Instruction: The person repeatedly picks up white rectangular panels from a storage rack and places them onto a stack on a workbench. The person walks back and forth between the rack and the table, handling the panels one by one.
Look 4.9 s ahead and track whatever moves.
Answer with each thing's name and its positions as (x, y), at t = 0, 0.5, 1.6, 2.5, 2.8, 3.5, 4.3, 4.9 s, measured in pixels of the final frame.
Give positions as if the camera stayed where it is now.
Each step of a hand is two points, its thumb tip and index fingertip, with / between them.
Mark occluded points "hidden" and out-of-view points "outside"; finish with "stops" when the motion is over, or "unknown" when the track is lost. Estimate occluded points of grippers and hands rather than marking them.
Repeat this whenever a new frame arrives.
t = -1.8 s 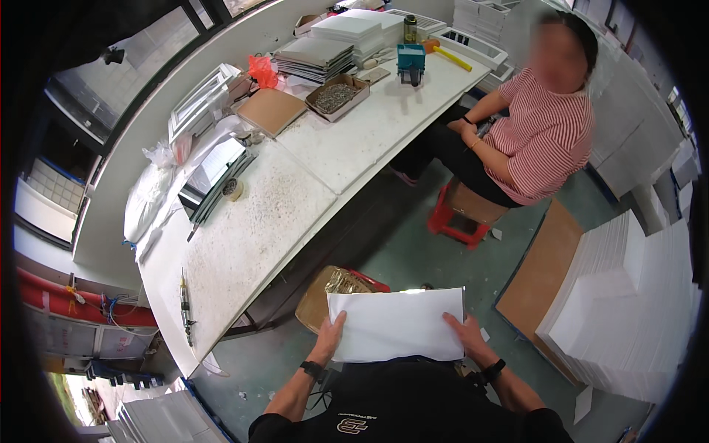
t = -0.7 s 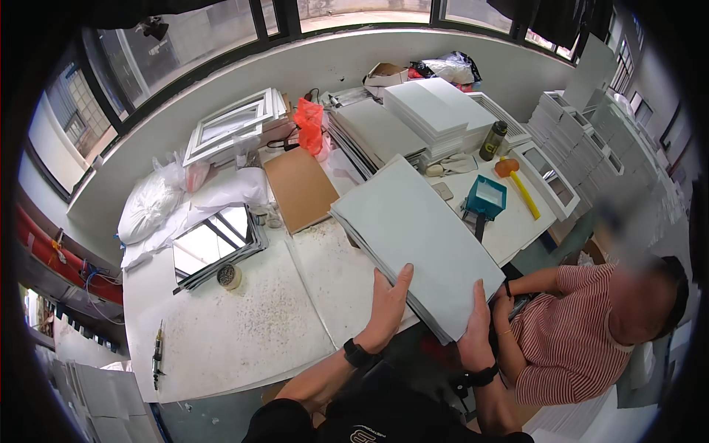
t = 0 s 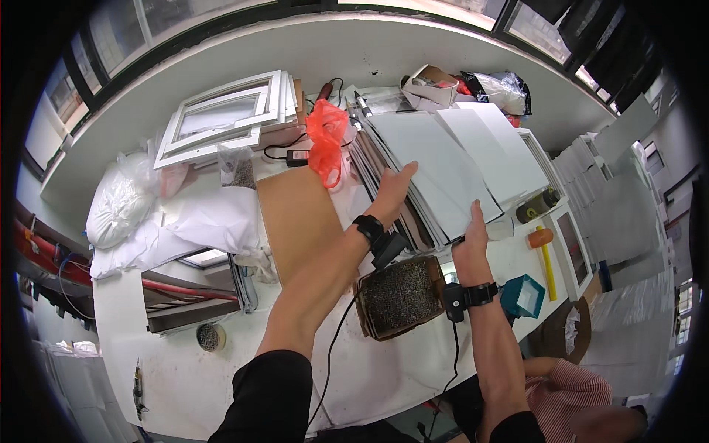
bundle of white paper-covered mirror panels: (432, 172) (418, 173) (434, 258) hidden hidden hidden hidden hidden
left hand: (415, 163)/(420, 171) (401, 163)/(387, 189) outside outside outside outside outside outside
right hand: (477, 200)/(465, 201) (461, 202)/(450, 223) (384, 442)/outside outside outside (151, 438)/(155, 437) outside unknown

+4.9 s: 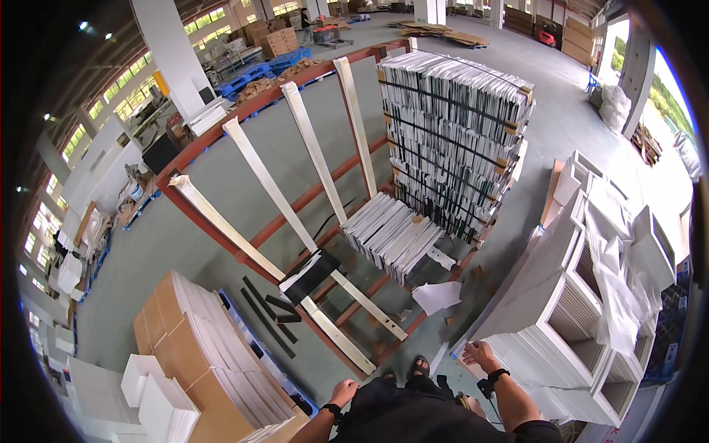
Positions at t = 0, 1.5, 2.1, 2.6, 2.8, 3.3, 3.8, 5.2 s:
bundle of mirror panels with bare reflective face: hidden (428, 248) (429, 247) (433, 260) (433, 258) (432, 266) (437, 269) (377, 353)
left hand: (357, 382)/(355, 385) (419, 248)/(413, 248) (418, 249)/(411, 250) (416, 248)/(411, 250) (407, 266)/(403, 271) (403, 279)/(406, 281) (409, 279)/(408, 283) (355, 378)/(357, 380)
right hand: (468, 343)/(466, 351) (438, 231)/(441, 235) (439, 230)/(440, 234) (446, 241)/(447, 246) (449, 240)/(448, 243) (443, 238)/(447, 243) (441, 246)/(446, 248) (405, 296)/(408, 296)

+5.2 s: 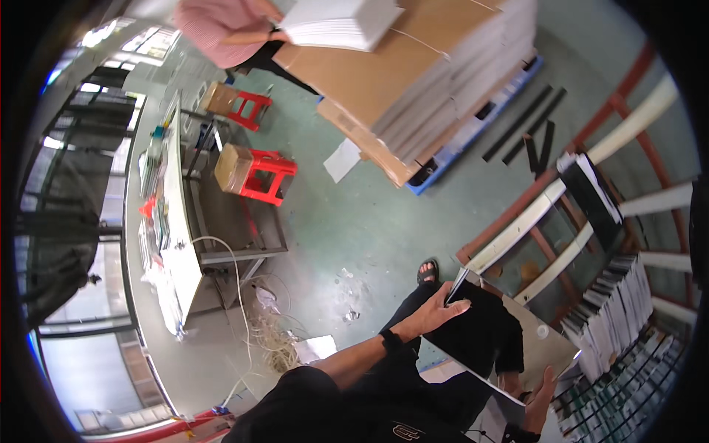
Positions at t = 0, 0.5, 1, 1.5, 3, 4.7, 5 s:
bundle of mirror panels with bare reflective face: (498, 338) (346, 279) (276, 195) (255, 152) (146, 137) (143, 175) (143, 175)
left hand: (468, 303)/(464, 290) (296, 275)/(309, 270) (257, 240)/(269, 238) (263, 201)/(279, 207) (145, 133)/(151, 142) (142, 183)/(147, 186) (145, 181)/(152, 179)
right hand: (552, 372)/(549, 364) (422, 250)/(445, 238) (287, 142)/(305, 134) (242, 114)/(255, 110) (163, 111)/(166, 114) (140, 162)/(145, 157) (149, 155)/(153, 150)

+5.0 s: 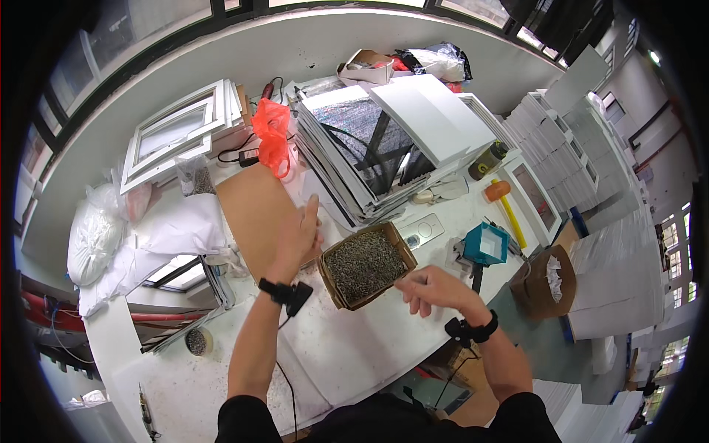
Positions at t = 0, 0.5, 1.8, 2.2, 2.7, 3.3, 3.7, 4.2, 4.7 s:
left hand: (317, 198)/(320, 228) (348, 415)/(350, 422) outside outside outside outside outside unknown
right hand: (401, 282)/(413, 301) (377, 406)/(388, 408) outside outside outside outside unknown

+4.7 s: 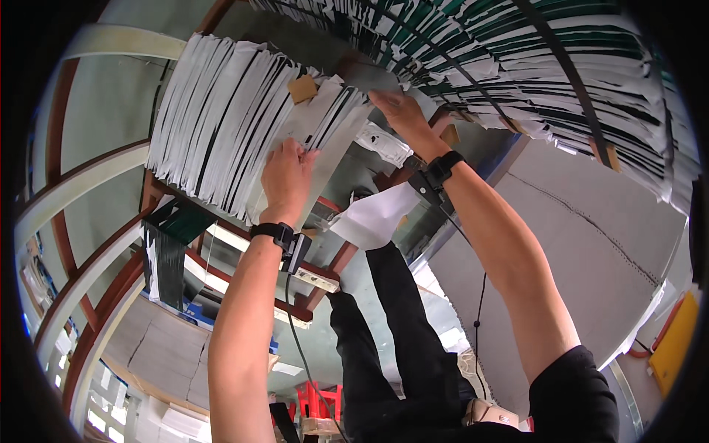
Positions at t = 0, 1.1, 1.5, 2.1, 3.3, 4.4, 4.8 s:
bundle of white paper-covered mirror panels: (338, 155) (340, 154) (356, 164) (362, 178) (377, 317) (318, 442) outside
left hand: (315, 154)/(298, 154) (316, 150)/(297, 154) (316, 152)/(298, 156) (299, 223)/(320, 223) (323, 373)/(318, 357) outside outside
right hand: (369, 97)/(371, 95) (369, 99)/(367, 100) (390, 113)/(384, 110) (384, 108)/(392, 122) (446, 272)/(435, 250) outside outside

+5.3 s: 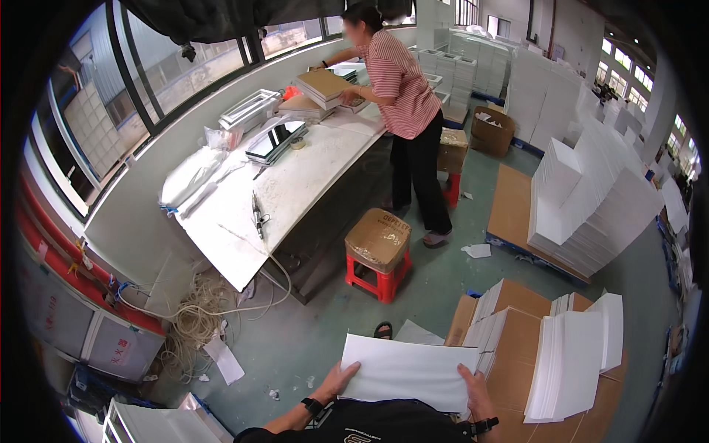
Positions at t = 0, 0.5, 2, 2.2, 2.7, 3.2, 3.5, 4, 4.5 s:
bundle of white paper-covered mirror panels: (408, 374) (405, 283) (420, 151) (407, 110) (374, 65) (346, 58) (336, 64) (333, 67) (342, 57)
left hand: (358, 363)/(359, 361) (362, 283)/(363, 288) (381, 154)/(377, 167) (375, 84)/(360, 95) (376, 71)/(371, 77) (340, 62)/(342, 68) (331, 67)/(332, 72) (327, 71)/(330, 80) (356, 82)/(357, 87)
right hand: (461, 367)/(459, 365) (456, 282)/(454, 288) (447, 159)/(442, 167) (447, 122)/(437, 128) (406, 70)/(398, 75) (364, 56)/(362, 60) (353, 60)/(351, 64) (350, 65)/(352, 73) (362, 89)/(369, 94)

